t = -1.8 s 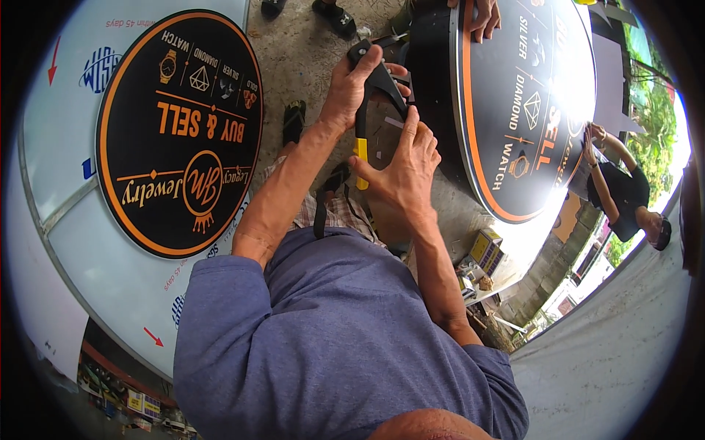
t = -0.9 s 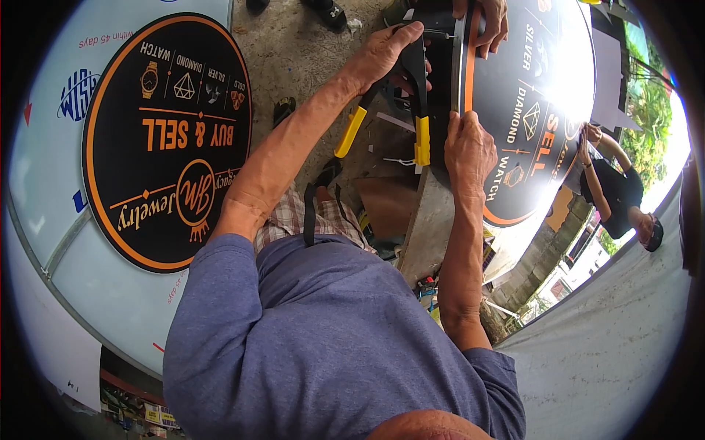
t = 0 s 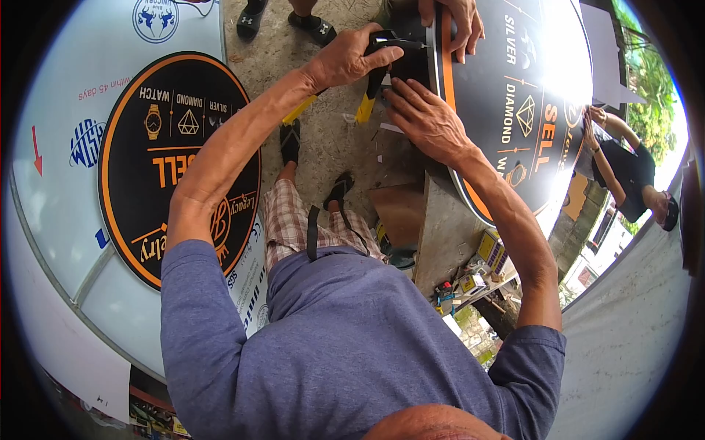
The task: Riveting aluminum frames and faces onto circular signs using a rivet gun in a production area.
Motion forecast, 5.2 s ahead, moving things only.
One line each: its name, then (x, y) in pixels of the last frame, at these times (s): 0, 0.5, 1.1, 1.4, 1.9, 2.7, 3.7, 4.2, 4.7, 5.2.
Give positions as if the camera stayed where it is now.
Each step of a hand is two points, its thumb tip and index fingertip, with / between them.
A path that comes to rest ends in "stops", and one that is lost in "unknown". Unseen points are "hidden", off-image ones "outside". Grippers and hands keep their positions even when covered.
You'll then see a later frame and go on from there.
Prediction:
black rivet gun with yellow handles: (372, 66) (384, 78) (390, 79) (391, 79) (388, 83) (387, 80) (391, 82) (389, 83) (382, 72) (393, 76)
left hand: (401, 56)/(388, 45) (410, 45)/(405, 56) (407, 40)/(403, 54) (393, 48)/(402, 61) (397, 111)/(417, 113) (366, 123)/(401, 98) (407, 107)/(411, 110) (421, 101)/(410, 107) (359, 112)/(386, 90) (395, 90)/(415, 106)
right hand: (404, 122)/(397, 110) (406, 129)/(401, 113) (331, 164)/(408, 124) (342, 159)/(416, 126) (359, 167)/(422, 131) (418, 151)/(430, 128) (364, 168)/(421, 131) (378, 156)/(410, 131) (403, 148)/(413, 131) (328, 172)/(421, 129)

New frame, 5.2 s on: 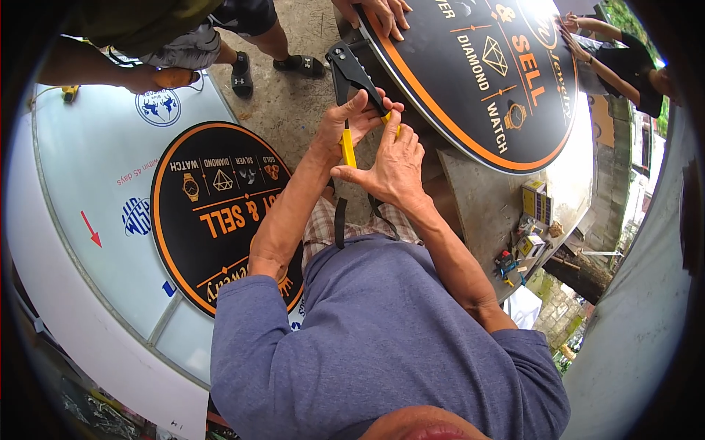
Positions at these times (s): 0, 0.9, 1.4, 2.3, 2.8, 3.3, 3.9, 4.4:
black rivet gun with yellow handles: (354, 79) (354, 89) (391, 181) (511, 218) (487, 189) (496, 192) stops
left hand: (356, 89)/(383, 94) (382, 85)/(376, 100) (412, 183)/(412, 191) (501, 225)/(500, 207) (476, 189)/(478, 173) (488, 208)/(489, 202) (486, 208)/(490, 206) (481, 207)/(487, 205)
right hand: (337, 176)/(399, 111) (381, 150)/(389, 116) (411, 228)/(418, 202) (492, 235)/(494, 228) (494, 227)/(498, 218) (528, 243)/(528, 243) (498, 239)/(498, 239) (487, 234)/(489, 234)

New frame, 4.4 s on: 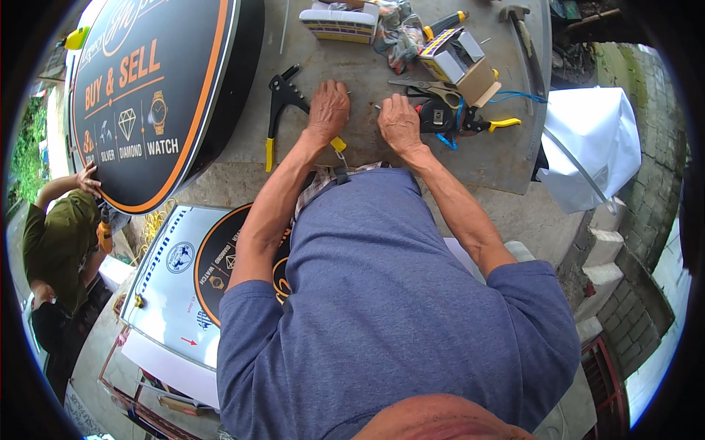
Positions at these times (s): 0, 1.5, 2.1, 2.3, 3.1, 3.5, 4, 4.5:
long white, purple and yellow rivet box: (340, 23) (340, 23) (340, 23) (340, 23) (340, 23) (340, 23) (343, 22) (333, 37)
small bunch of silver rivets: (348, 93) (327, 83) (350, 91) (367, 89) (383, 76) (392, 80) hidden hidden
thin metal rivet stems: (377, 107) (397, 80) (360, 93) (373, 92) (432, 83) (393, 90) (455, 43) hidden
left hand: (338, 102)/(338, 93) (332, 86)/(330, 82) (341, 86)/(346, 84) (367, 87)/(368, 85) (382, 81)/(377, 73) (389, 80)/(388, 72) (328, 41)/(337, 29) (298, 81)/(297, 50)
right hand: (384, 111)/(386, 108) (410, 92)/(408, 82) (363, 93)/(360, 93) (374, 91)/(371, 90) (439, 84)/(435, 77) (403, 87)/(399, 82) (457, 43)/(455, 37) (348, 23)/(347, 19)

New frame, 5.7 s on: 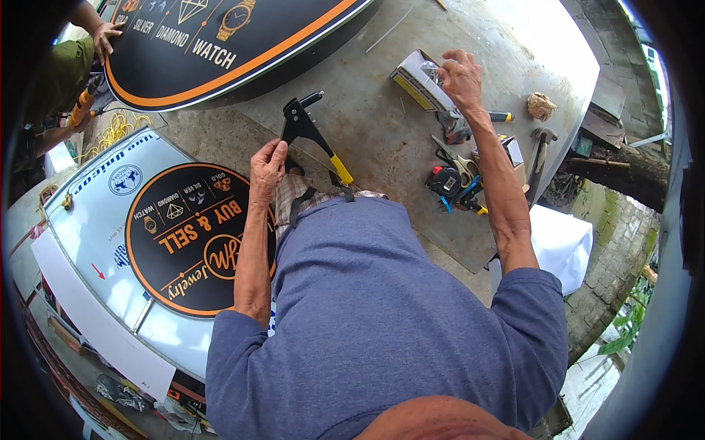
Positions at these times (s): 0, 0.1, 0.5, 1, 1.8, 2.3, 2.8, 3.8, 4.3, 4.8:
black rivet gun with yellow handles: (302, 130) (300, 132) (283, 139) (251, 165) (206, 177) (192, 191) (181, 188) (116, 192) (119, 192) (108, 174)
silver blind rivet: hidden (442, 68) (458, 54) (351, 101) (211, 129) (177, 158) (182, 136) (102, 158) (111, 166) (105, 146)
left hand: (286, 147)/(287, 140) (282, 148)/(286, 142) (267, 160)/(273, 151) (239, 184)/(254, 175) (196, 195)/(215, 196) (187, 206)/(203, 202) (180, 203)/(194, 195) (116, 184)/(127, 172) (113, 194)/(129, 174) (105, 171)/(120, 158)
right hand: (438, 73)/(440, 71) (442, 71)/(443, 71) (463, 57)/(462, 57) (352, 99)/(352, 94) (224, 128)/(221, 122) (181, 159)/(182, 153) (174, 179)/(164, 156) (151, 179)/(152, 162) (142, 107)/(136, 105) (141, 91)/(131, 86)

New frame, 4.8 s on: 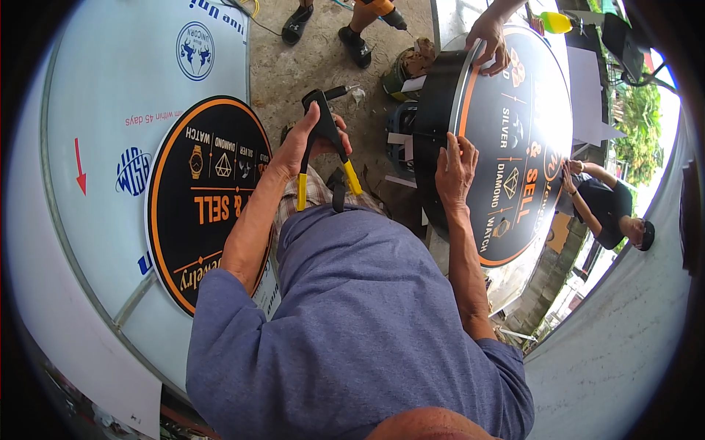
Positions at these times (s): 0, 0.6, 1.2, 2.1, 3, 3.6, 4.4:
black rivet gun with yellow handles: (323, 126) (307, 127) (324, 174) (331, 178) (290, 171) (283, 164) (278, 166)
silver blind rivet: (354, 88) (340, 87) (354, 133) (364, 141) (313, 124) (304, 115) (299, 116)
left hand: (310, 102)/(341, 127) (299, 105)/(324, 126) (318, 156)/(339, 171) (327, 163)/(347, 177) (274, 155)/(309, 166) (268, 149)/(304, 158) (262, 151)/(300, 160)
right hand: (445, 150)/(451, 133) (455, 105)/(464, 86) (448, 98)/(461, 82) stops

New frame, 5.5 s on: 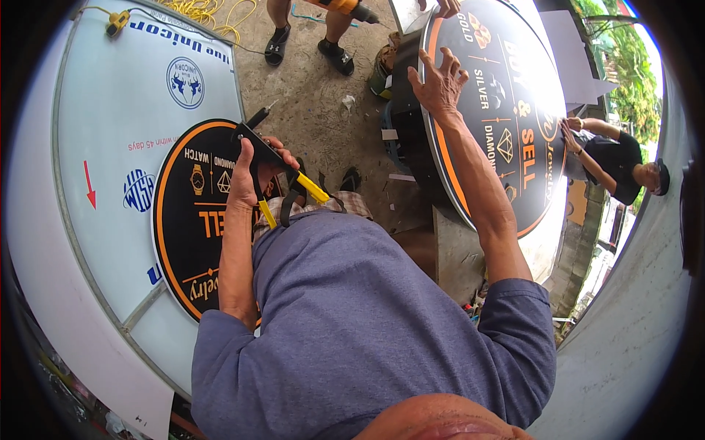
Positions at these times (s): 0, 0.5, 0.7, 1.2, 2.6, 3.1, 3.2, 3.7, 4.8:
silver blind rivet: (273, 104) (259, 111) stops

